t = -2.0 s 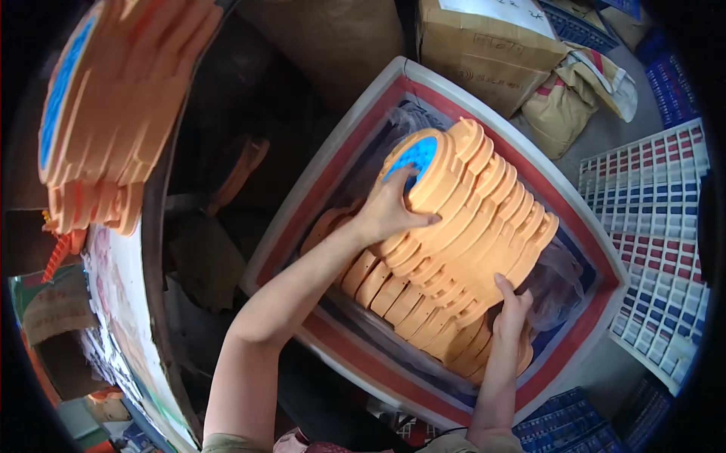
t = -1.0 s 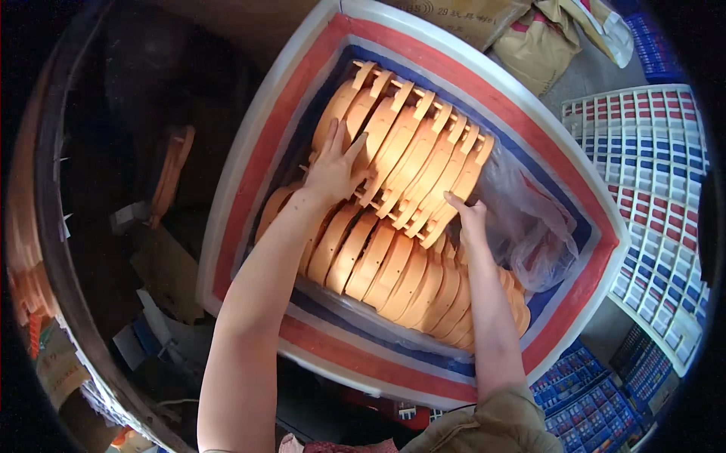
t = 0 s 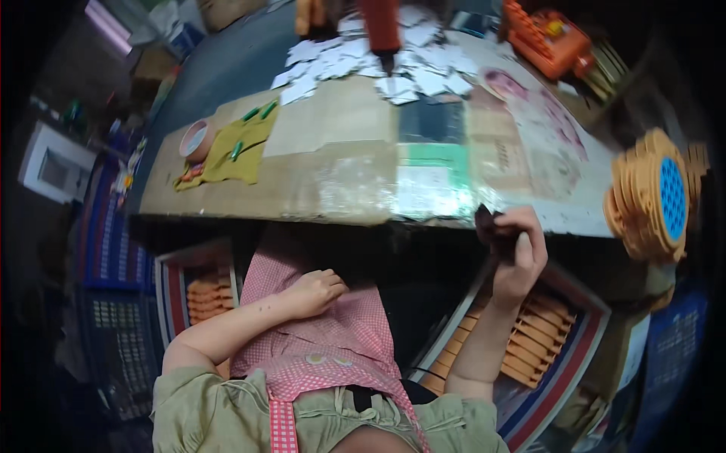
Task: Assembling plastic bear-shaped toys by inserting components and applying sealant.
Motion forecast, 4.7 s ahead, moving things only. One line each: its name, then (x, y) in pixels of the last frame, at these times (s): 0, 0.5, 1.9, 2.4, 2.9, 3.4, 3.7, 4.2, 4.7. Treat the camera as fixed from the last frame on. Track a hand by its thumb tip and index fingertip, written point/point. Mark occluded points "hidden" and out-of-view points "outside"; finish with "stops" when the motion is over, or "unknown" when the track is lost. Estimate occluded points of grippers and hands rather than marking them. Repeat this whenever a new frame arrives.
stack of orange bear toy shells: hidden (196, 362) (222, 365) (222, 358) (181, 327) (144, 133) (211, 71) (207, 77) (213, 86)
dark brown cloth: (495, 230) (414, 156) hidden hidden (428, 165) stops
left hand: (338, 298)/(344, 292) (255, 312)/(254, 302) (235, 383)/(235, 371) (235, 377)/(242, 360) (197, 357)/(202, 343) (137, 176)/(147, 157) (193, 86)/(205, 78) (191, 96)/(192, 100) (225, 67)/(221, 51)
right hand: (515, 235)/(500, 226) (392, 140)/(396, 120) (244, 357)/(234, 361) (246, 351)/(233, 353) (206, 341)/(189, 333) (147, 158)/(128, 138) (214, 75)/(200, 59) (233, 63)/(215, 51) (279, 111)/(272, 110)

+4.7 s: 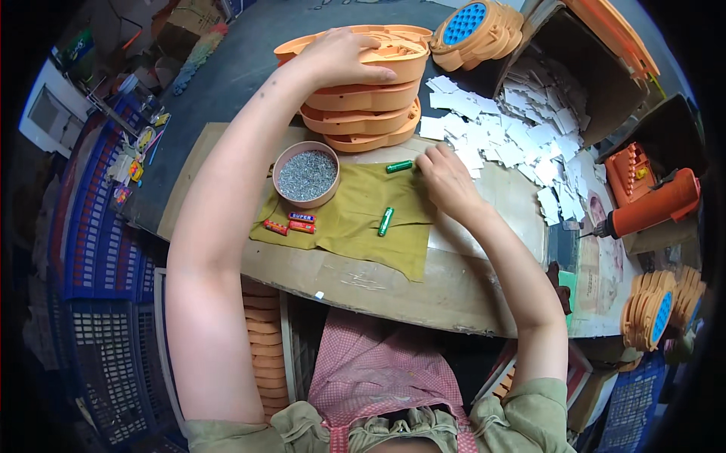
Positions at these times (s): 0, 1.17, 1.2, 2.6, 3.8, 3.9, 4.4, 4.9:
orange bear toy with blue disc: (357, 51) (462, 189) (467, 208) (469, 250) (486, 221) (464, 253) (460, 269) (455, 268)
bunch of green batteries: (394, 193) (465, 305) (480, 317) (480, 304) hidden hidden hidden hidden
left hand: (391, 81)/(371, 44) (444, 285)/(479, 268) (442, 296)/(477, 282) (457, 331)/(472, 305) (462, 270)/(464, 219) (415, 227)/(422, 208) (446, 282)/(431, 215) (433, 216)/(433, 206)
right hand: (430, 173)/(422, 168) (464, 312)/(463, 299) (475, 325)/(473, 313) (492, 318)/(496, 307) (552, 272)/(563, 244) (532, 277)/(541, 255) (521, 282)/(531, 263) (525, 283)/(530, 264)

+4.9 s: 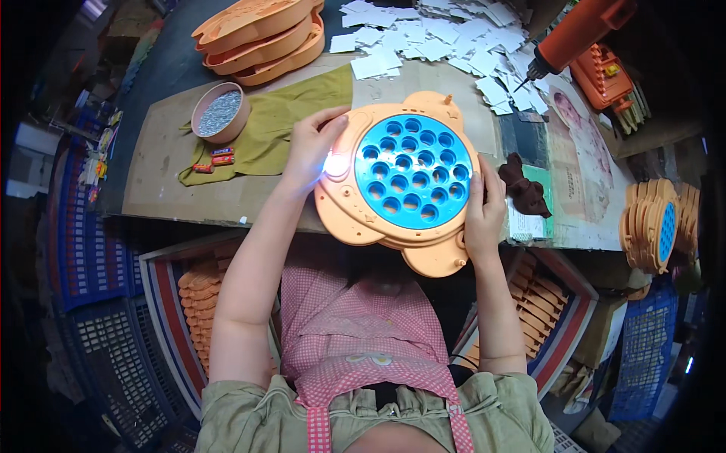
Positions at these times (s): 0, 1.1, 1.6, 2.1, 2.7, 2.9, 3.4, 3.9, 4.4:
orange bear toy with blue disc: (399, 179) (407, 178) (414, 182) (379, 140) (409, 145) (407, 155) stops
bunch of green batteries: hidden hidden hidden hidden (527, 169) (322, 94) stops
white square battery cover: hidden hidden hidden hidden hidden hidden (495, 97) (496, 185) (444, 202)
left hand: (345, 120)/(349, 112) (333, 111)/(344, 108) (327, 190)/(310, 153) (242, 132)/(261, 115) (403, 244)/(447, 192) (369, 207)/(375, 163) (216, 119)/(213, 113) (214, 113)/(207, 114) (372, 169)/(378, 156)
right hand: (476, 177)/(480, 157) (481, 172)/(482, 157) (485, 166)/(477, 151) (453, 132)/(438, 123) (532, 149)/(525, 142) (509, 115)/(512, 108) (500, 102)/(500, 93) (512, 190)/(513, 166) (465, 197)/(460, 178)

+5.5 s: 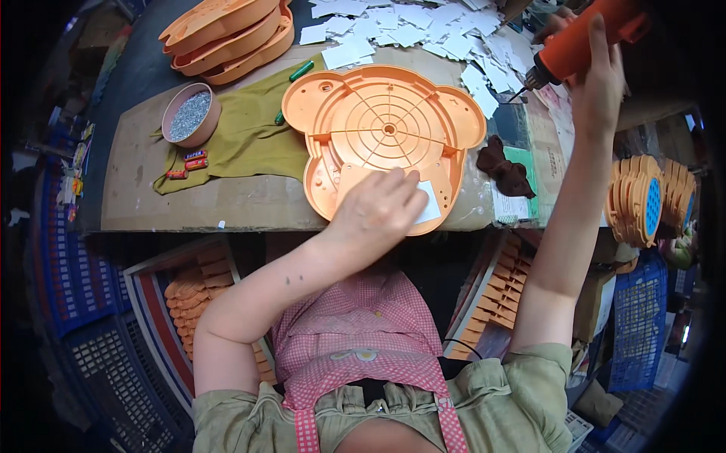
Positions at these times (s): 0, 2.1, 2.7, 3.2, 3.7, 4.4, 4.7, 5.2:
orange bear toy with blue disc: (386, 145) (375, 147) (420, 143) (499, 225) (570, 192) stops
bunch of green batteries: (293, 88) (293, 88) (293, 88) (293, 88) (293, 88) (293, 88) (287, 103) (273, 131)
orange electric screwdriver: (588, 40) (581, 24) stops
left hand: (401, 208)/(404, 196) (410, 266)/(423, 221) (318, 101)/(343, 99) (474, 221)/(457, 165) (267, 43)/(267, 15) (234, 25)/(213, 11) (239, 28)/(214, 16) (225, 39)/(217, 12)
right hand: (585, 22)/(581, 14) (479, 140)/(491, 105) (513, 164)/(490, 142) (546, 258)/(537, 239) (580, 229)/(575, 218) (330, 114)/(316, 98) (307, 85)/(303, 83) (290, 124)/(286, 120)

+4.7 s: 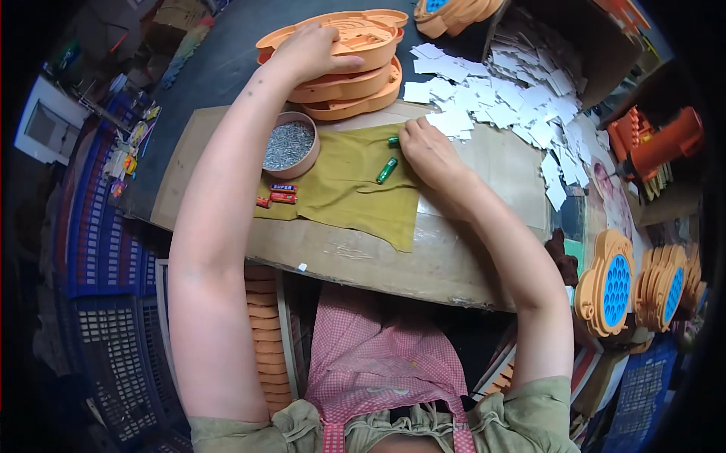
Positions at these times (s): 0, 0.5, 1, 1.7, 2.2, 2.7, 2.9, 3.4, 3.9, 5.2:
orange bear toy with blue disc: (337, 40) (336, 38) (421, 79) (521, 213) (535, 222) (483, 221) (480, 229) (473, 231) (473, 231) (469, 226)
dark brown cloth: (561, 257) (561, 257) (551, 245) (577, 198) (538, 266) (560, 260) stops
bunch of green batteries: (390, 156) (374, 183) (563, 250) (560, 281) (510, 354) (575, 291) (535, 293) (494, 299) (476, 278) (485, 273)
left hand: (361, 65)/(332, 41) (343, 71)/(335, 37) (417, 185)/(431, 103) (505, 272)/(503, 208) (500, 298)/(494, 218) (449, 307)/(482, 262) (450, 305)/(481, 268) (446, 305)/(454, 290) (454, 287)/(464, 278) (452, 300)/(494, 262)
right hand: (413, 145)/(409, 141) (392, 181)/(388, 175) (558, 257)/(562, 241) (570, 258)/(592, 251) (529, 320)/(544, 323) (568, 288)/(567, 279) (533, 295)/(520, 285) (491, 306)/(488, 288) (493, 279)/(484, 267) (515, 274)/(525, 233)

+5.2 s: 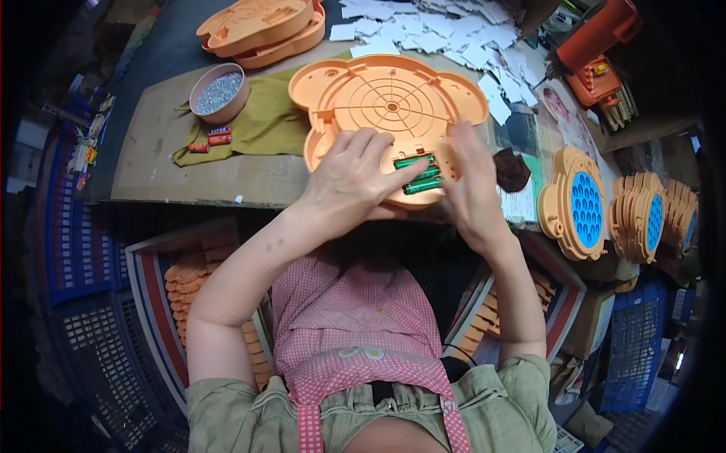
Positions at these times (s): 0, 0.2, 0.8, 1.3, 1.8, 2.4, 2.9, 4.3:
orange bear toy with blue disc: (389, 125) (386, 81) (399, 163) (397, 161) (400, 163) (401, 161) stops
dark brown cloth: (510, 170) (510, 170) (510, 170) (510, 170) (504, 163) (400, 187) (397, 181) (514, 170)
left hand: (391, 211)/(423, 158) (378, 168)/(364, 84) (360, 150)/(335, 102) (348, 105)/(347, 95) stops
right hand: (454, 173)/(457, 130) (491, 131)/(514, 96) (468, 174)/(482, 152) (472, 172)/(479, 152) (510, 174)/(511, 156) (436, 210)/(411, 193) (427, 208)/(410, 180) (531, 171)/(522, 160)

